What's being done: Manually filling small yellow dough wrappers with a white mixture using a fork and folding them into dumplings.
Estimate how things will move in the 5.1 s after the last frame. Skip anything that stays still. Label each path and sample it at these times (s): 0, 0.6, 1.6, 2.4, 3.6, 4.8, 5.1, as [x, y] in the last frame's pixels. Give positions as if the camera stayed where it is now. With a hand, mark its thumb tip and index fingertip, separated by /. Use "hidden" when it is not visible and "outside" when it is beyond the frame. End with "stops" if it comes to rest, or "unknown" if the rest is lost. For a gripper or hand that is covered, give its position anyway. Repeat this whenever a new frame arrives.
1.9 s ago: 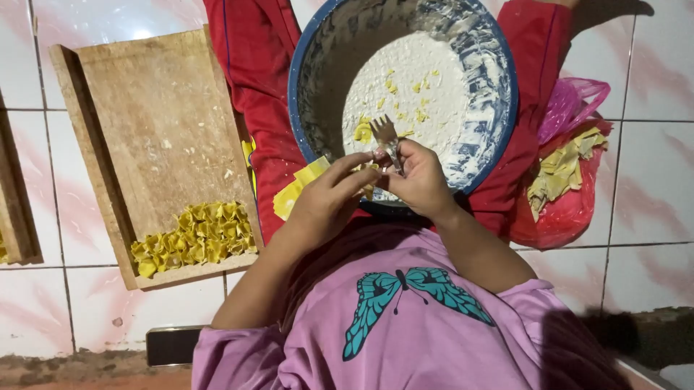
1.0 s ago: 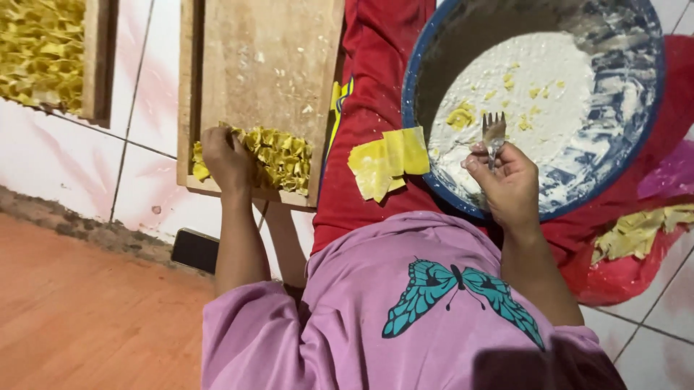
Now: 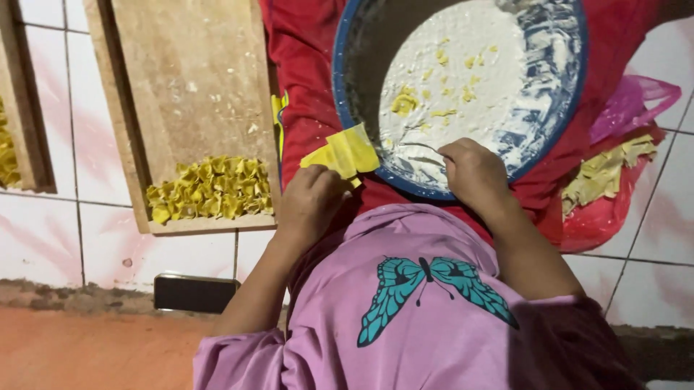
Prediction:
metal fork: [432, 151] [427, 149] [399, 120] [360, 136] [366, 168] [368, 174] [411, 142]
yellow dough wrapper: [354, 149] [352, 149] [359, 146] [343, 133] [361, 158] [364, 159] [371, 163]
left hand: [349, 186]/[340, 181] [355, 166]/[356, 166] [345, 133]/[349, 138] [307, 128]/[326, 127] [360, 123]/[388, 159] [365, 164]/[367, 149] [357, 162]/[364, 152]
right hand: [445, 159]/[441, 154] [441, 156]/[440, 162] [400, 167]/[411, 138] [382, 147]/[376, 138] [382, 153]/[368, 152] [389, 155]/[373, 158] [405, 150]/[404, 138]

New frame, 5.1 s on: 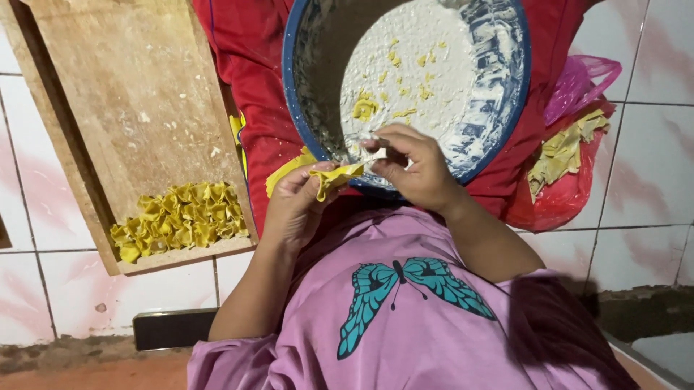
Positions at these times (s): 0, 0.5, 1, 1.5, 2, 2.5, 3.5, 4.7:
metal fork: [371, 153] [358, 157] [346, 157] [378, 155] [380, 139] [369, 132] [377, 139] [371, 143]
yellow dough wrapper: [336, 177] [347, 174] [350, 167] [355, 164] [358, 169] [326, 182] hidden hidden
yellow dough wrapper: hidden hidden hidden hidden hidden hidden [291, 184] [277, 180]
left hand: [322, 177]/[329, 165] [339, 174]/[336, 161] [353, 179]/[348, 163] [350, 163]/[342, 153] [360, 176]/[365, 144] [326, 188]/[328, 184] [251, 175]/[250, 171] [248, 183]/[252, 181]
right hand: [366, 161]/[364, 149] [354, 188]/[358, 171] [358, 166]/[354, 160] [374, 161]/[371, 153] [371, 163]/[372, 155] [360, 163]/[360, 152] [385, 162]/[380, 150] [378, 167]/[377, 153]

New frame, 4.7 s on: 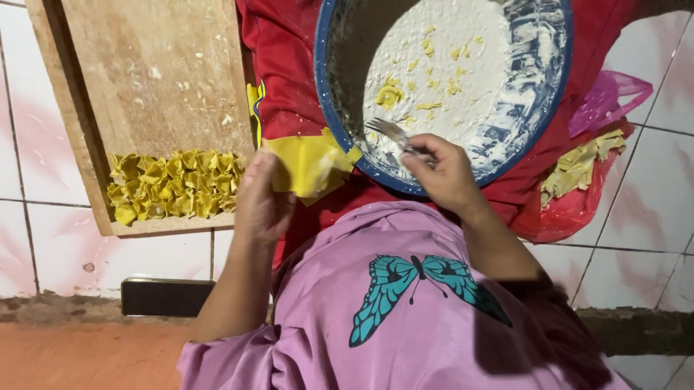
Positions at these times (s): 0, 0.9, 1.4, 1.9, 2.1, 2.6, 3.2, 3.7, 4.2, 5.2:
metal fork: [397, 136] [375, 118] [391, 140] [406, 155] [407, 160] [382, 139] [412, 146] [399, 154] [409, 149] [434, 116]
yellow dough wrapper: [297, 163] [268, 149] [308, 149] [311, 146] [307, 145] [358, 138] [369, 145] [379, 170] [386, 161] [407, 146]
torn yellow wrapper piece: [331, 165] [343, 154] stops
left hand: [267, 162]/[271, 160] [248, 157]/[245, 142] [295, 147]/[289, 144] [298, 142]/[294, 141] [293, 143]/[292, 143] [335, 124]/[354, 120] [349, 127]/[358, 137] [368, 141]/[379, 162] [370, 158]/[385, 142] [401, 147]/[398, 136]
right hand: [401, 161]/[402, 147] [376, 147]/[378, 131] [412, 148]/[397, 146] [418, 160]/[414, 164] [421, 162]/[415, 159] [404, 162]/[397, 147] [405, 166]/[417, 148] [390, 166]/[397, 152] [398, 154]/[401, 152] [418, 133]/[411, 141]

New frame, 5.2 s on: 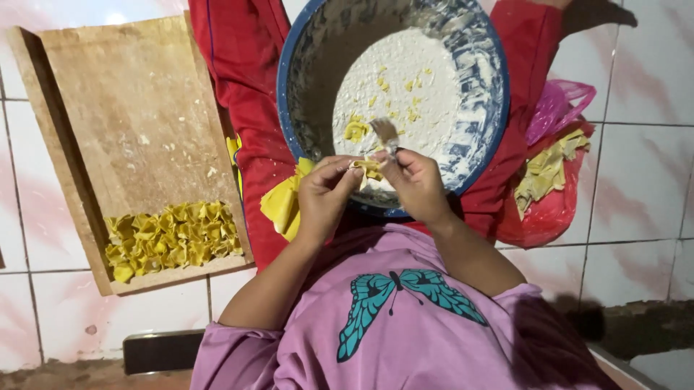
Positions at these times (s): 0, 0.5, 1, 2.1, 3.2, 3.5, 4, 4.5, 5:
metal fork: [388, 139] [373, 144] [370, 146] [376, 161] [368, 177] [360, 201] [310, 234] [302, 229] [339, 202]
yellow dough wrapper: [368, 168] [361, 161] [122, 220] hidden hidden hidden hidden hidden hidden
yellow dough wrapper: hidden hidden hidden hidden hidden hidden [229, 183] [247, 195] [308, 222]
torn yellow wrapper piece: [305, 169] [305, 169] [305, 169] [305, 169] [305, 169] [305, 169] [305, 169] [317, 190] [316, 211]
left hand: [363, 170]/[360, 159] [358, 173]/[350, 149] [131, 216]/[116, 212] [228, 233]/[210, 222] [230, 187]/[220, 173] [232, 142]/[231, 143] [207, 183]/[208, 187] [237, 190]/[234, 184] [305, 226]/[303, 221]
right hand: [376, 155]/[372, 163] [364, 159]/[365, 167] [361, 165]/[358, 163] [387, 171]/[385, 164] [383, 179]/[378, 173] [380, 191]/[370, 187] [316, 225]/[314, 211] [315, 217]/[314, 215] [333, 217]/[330, 218]

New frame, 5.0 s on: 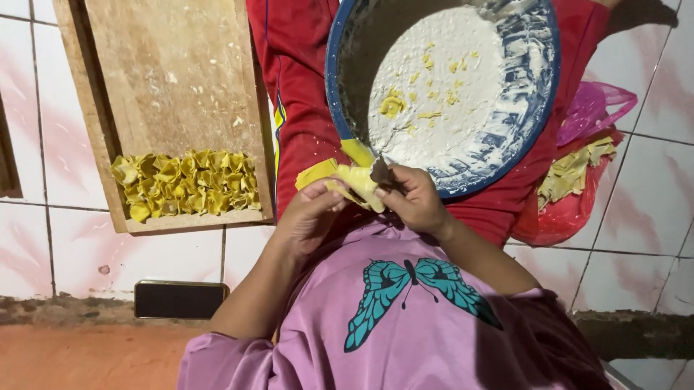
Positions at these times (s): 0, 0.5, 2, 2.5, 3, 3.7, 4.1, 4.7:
metal fork: [383, 174] [389, 181] [440, 135] [429, 159] [441, 169] [425, 167] [426, 158] [397, 157]
yellow dough wrapper: [347, 191] [349, 190] [363, 171] [346, 166] [343, 165] [362, 154] [370, 143] [371, 149]
torn yellow wrapper piece: [361, 180] [366, 165] [379, 162] [365, 160] [363, 160] [380, 146] [386, 135] hidden
left hand: [342, 194]/[340, 189] [372, 188]/[370, 181] [361, 175]/[363, 162] [326, 163]/[333, 165] [324, 167]/[327, 171] [339, 155]/[347, 165] [351, 138]/[361, 143] [346, 135]/[364, 135]
right hand: [374, 189]/[371, 189] [371, 189]/[376, 177] [431, 154]/[436, 157] [450, 167]/[446, 171] [457, 167]/[454, 173] [441, 171]/[437, 175] [450, 173]/[442, 167] [431, 173]/[423, 165]

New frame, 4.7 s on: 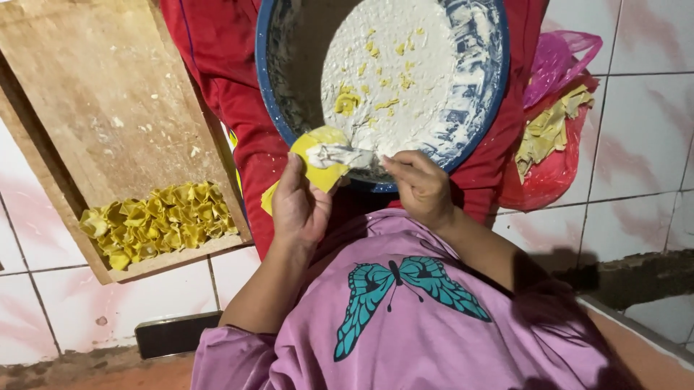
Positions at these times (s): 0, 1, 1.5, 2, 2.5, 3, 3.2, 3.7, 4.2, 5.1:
metal fork: [352, 158] [342, 178] [360, 165] [354, 198] [380, 146] [368, 160] [358, 165] [337, 169] [378, 144] [384, 147]
yellow dough wrapper: [322, 156] [335, 193] [338, 180] [342, 187] [355, 187] [353, 181] [348, 175] [309, 184] [198, 164] [203, 170]
yellow dough wrapper: hidden [279, 195] [279, 195] [279, 195] [279, 195] [279, 195] [279, 195] [279, 195] [279, 195] [289, 185]
left hand: [292, 147]/[313, 143] [331, 155]/[350, 188] [333, 181]/[343, 167] [346, 191]/[345, 176] [341, 193]/[345, 180] [348, 184]/[344, 171] [346, 186]/[345, 166] [305, 192]/[300, 177] [197, 169]/[191, 175] [282, 196]/[284, 197]
right hand: [391, 167]/[379, 161] [350, 175]/[347, 170] [355, 166]/[362, 162] [353, 187]/[350, 184] [379, 169]/[372, 170] [352, 193]/[361, 178] [354, 177]/[357, 174] [343, 180]/[339, 176] [377, 162]/[383, 170] [405, 149]/[404, 157]

